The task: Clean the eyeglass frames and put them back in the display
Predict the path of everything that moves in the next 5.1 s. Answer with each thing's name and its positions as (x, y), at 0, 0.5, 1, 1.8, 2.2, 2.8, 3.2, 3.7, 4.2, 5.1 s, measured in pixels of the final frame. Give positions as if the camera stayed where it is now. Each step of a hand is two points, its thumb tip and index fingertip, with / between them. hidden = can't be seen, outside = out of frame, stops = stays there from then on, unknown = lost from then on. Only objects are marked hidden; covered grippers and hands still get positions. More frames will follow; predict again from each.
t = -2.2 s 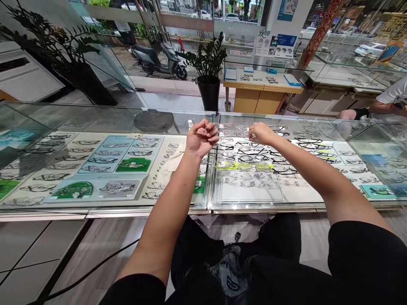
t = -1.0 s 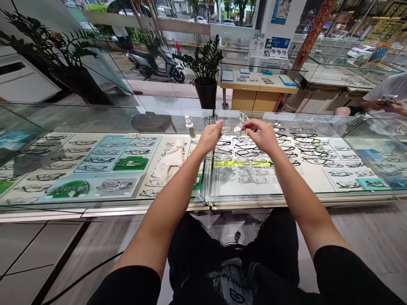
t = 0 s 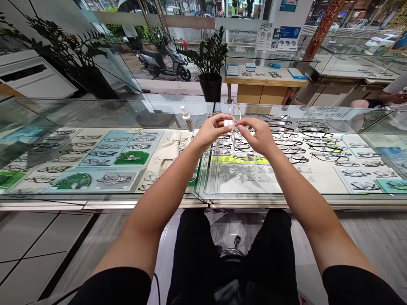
clear-framed eyeglasses: (235, 124) (235, 122) (237, 117) (248, 112) (258, 106) (268, 103) (265, 103) (244, 115) (233, 125) (242, 115)
small spray bottle: (188, 119) (188, 119) (188, 119) (188, 119) (188, 119) (184, 116) (191, 100) (212, 121) (220, 125) (224, 128)
left hand: (236, 127)/(232, 120) (238, 124)/(230, 125) (232, 118)/(227, 118) (241, 131)/(241, 126) (240, 129)/(238, 124) (190, 121)/(182, 112) (194, 96)/(198, 95) (202, 96)/(217, 126) (224, 111)/(222, 130) (233, 123)/(226, 136)
right hand: (238, 127)/(234, 129) (235, 124)/(239, 125) (241, 124)/(242, 127) (251, 115)/(251, 118) (262, 109)/(257, 114) (272, 106)/(262, 111) (268, 108)/(263, 112) (243, 119)/(245, 124) (233, 128)/(235, 134) (242, 118)/(243, 124)

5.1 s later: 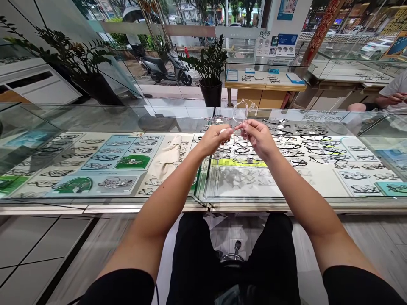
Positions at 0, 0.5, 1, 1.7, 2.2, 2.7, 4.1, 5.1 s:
clear-framed eyeglasses: (241, 120) (249, 117) (248, 116) (251, 116) (251, 115) (251, 116) (243, 120) (244, 119)
small spray bottle: (224, 133) (178, 116) (184, 121) (187, 123) stops
beige cleaning cloth: (169, 156) (169, 156) (169, 156) (169, 156) (159, 159) (201, 132) (232, 144) (239, 143)
left hand: (233, 128)/(226, 140) (187, 120)/(184, 119) (193, 127)/(188, 125) (182, 129)/(175, 127) (171, 133)/(168, 136) (203, 96)/(207, 110) (242, 135)/(230, 136) (242, 138)/(238, 149)
right hand: (241, 124)/(242, 129) (248, 120)/(248, 124) (247, 120)/(247, 125) (248, 120)/(249, 124) (249, 120)/(250, 124) (253, 118)/(251, 121) (244, 122)/(244, 127) (244, 122)/(246, 128)

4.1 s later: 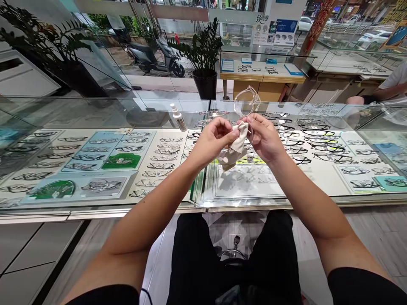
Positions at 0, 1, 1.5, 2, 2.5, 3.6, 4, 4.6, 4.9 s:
beige cleaning cloth: (235, 145) (242, 142) (238, 140) (237, 136) (239, 135) (235, 140) (240, 140) stops
left hand: (245, 132)/(230, 133) (245, 136)/(239, 148) (241, 136)/(239, 136) (244, 133)/(242, 132) (244, 136)/(245, 128) (244, 135)/(239, 132) (240, 133)/(244, 131) (238, 131)/(242, 130) (244, 144)/(244, 134)
right hand: (247, 117)/(245, 123) (247, 117)/(249, 124) (243, 118)/(245, 124) (245, 116)/(246, 121) (244, 115)/(245, 122) (240, 122)/(241, 127) (243, 120)/(247, 125) (242, 123)/(242, 126) (244, 119)/(244, 124)

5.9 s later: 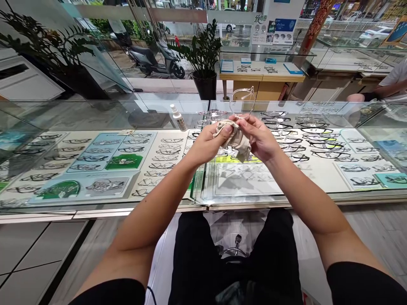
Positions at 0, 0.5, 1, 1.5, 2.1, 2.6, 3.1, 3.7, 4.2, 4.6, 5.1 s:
clear-framed eyeglasses: (241, 114) (223, 119) (223, 124) (224, 121) (233, 107) (256, 102) (227, 121) (228, 110) (229, 107) (217, 183) (159, 236)
beige cleaning cloth: (235, 137) (219, 118) (222, 128) (225, 124) (203, 109) (191, 124) (209, 128) (192, 120) (194, 118) (152, 208) (49, 292)
left hand: (235, 127)/(233, 137) (211, 107)/(222, 113) (232, 130)/(226, 123) (230, 132)/(228, 120) (196, 101)/(202, 101) (205, 107)/(201, 106) (236, 140)/(225, 101) (223, 123)/(200, 97) (225, 123)/(200, 100) (201, 216)/(177, 167) (140, 290)/(100, 215)
right hand: (240, 121)/(240, 122) (232, 132)/(237, 136) (228, 139)/(230, 141) (233, 132)/(234, 134) (241, 123)/(242, 127) (257, 107)/(255, 115) (241, 126)/(246, 133) (247, 122)/(252, 100) (242, 124)/(251, 99) (236, 213)/(246, 165) (198, 273)/(209, 198)

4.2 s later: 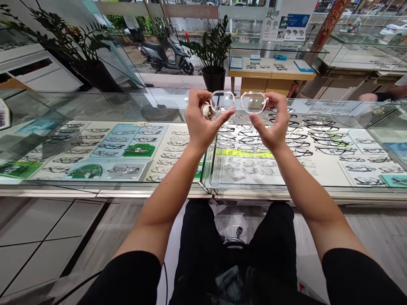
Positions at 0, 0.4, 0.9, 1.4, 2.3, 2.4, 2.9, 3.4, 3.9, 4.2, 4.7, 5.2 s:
clear-framed eyeglasses: (238, 102) (227, 162) (186, 191) outside (155, 19) (162, 31) (181, 56) (213, 97) (212, 114) (212, 111) (212, 111) (213, 108)
beige cleaning cloth: (207, 110) (176, 178) (115, 220) outside (104, 37) (113, 45) (128, 58) (177, 101) (181, 122) (179, 120) (180, 121) (179, 116)
left hand: (234, 116)/(213, 95) (213, 187)/(195, 148) (173, 227)/(145, 174) (98, 39)/outside (156, 51)/(120, 14) (164, 62)/(135, 30) (182, 75)/(157, 49) (205, 119)/(195, 88) (201, 128)/(193, 102) (204, 129)/(189, 103) (205, 128)/(190, 102) (206, 126)/(190, 96)
right hand: (249, 117)/(258, 95) (242, 186)/(252, 149) (214, 220)/(223, 169) (151, 29)/outside (175, 42)/(192, 12) (179, 55)/(196, 29) (197, 79)/(216, 65) (226, 114)/(237, 96) (225, 128)/(232, 106) (225, 125)/(231, 104) (226, 124)/(231, 105) (226, 124)/(234, 103)

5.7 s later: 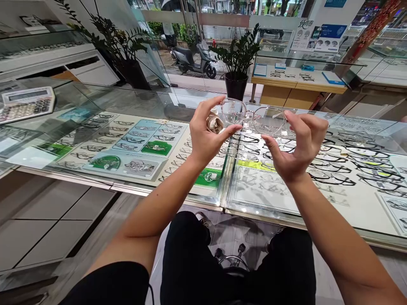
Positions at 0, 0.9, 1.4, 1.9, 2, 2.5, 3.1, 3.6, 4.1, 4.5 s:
clear-framed eyeglasses: (252, 117) (252, 118) (250, 119) (250, 120) (250, 120) (249, 122) (264, 130) (267, 133) (281, 99) (272, 120)
beige cleaning cloth: (215, 124) (216, 127) (214, 128) (215, 129) (215, 129) (215, 130) (221, 149) (219, 155) (201, 118) (196, 118)
left hand: (242, 128)/(226, 94) (243, 131)/(225, 101) (243, 129)/(226, 109) (244, 133)/(226, 108) (244, 133)/(226, 108) (246, 133)/(225, 109) (239, 125)/(237, 126) (231, 127)/(243, 144) (215, 106)/(210, 118) (204, 110)/(201, 118)
right hand: (262, 139)/(284, 112) (285, 119)/(282, 118) (283, 119)/(279, 122) (280, 119)/(277, 122) (280, 119)/(277, 122) (277, 121)/(275, 124) (252, 146)/(254, 137) (256, 153)/(259, 148) (281, 110)/(285, 114) (273, 123)/(277, 125)

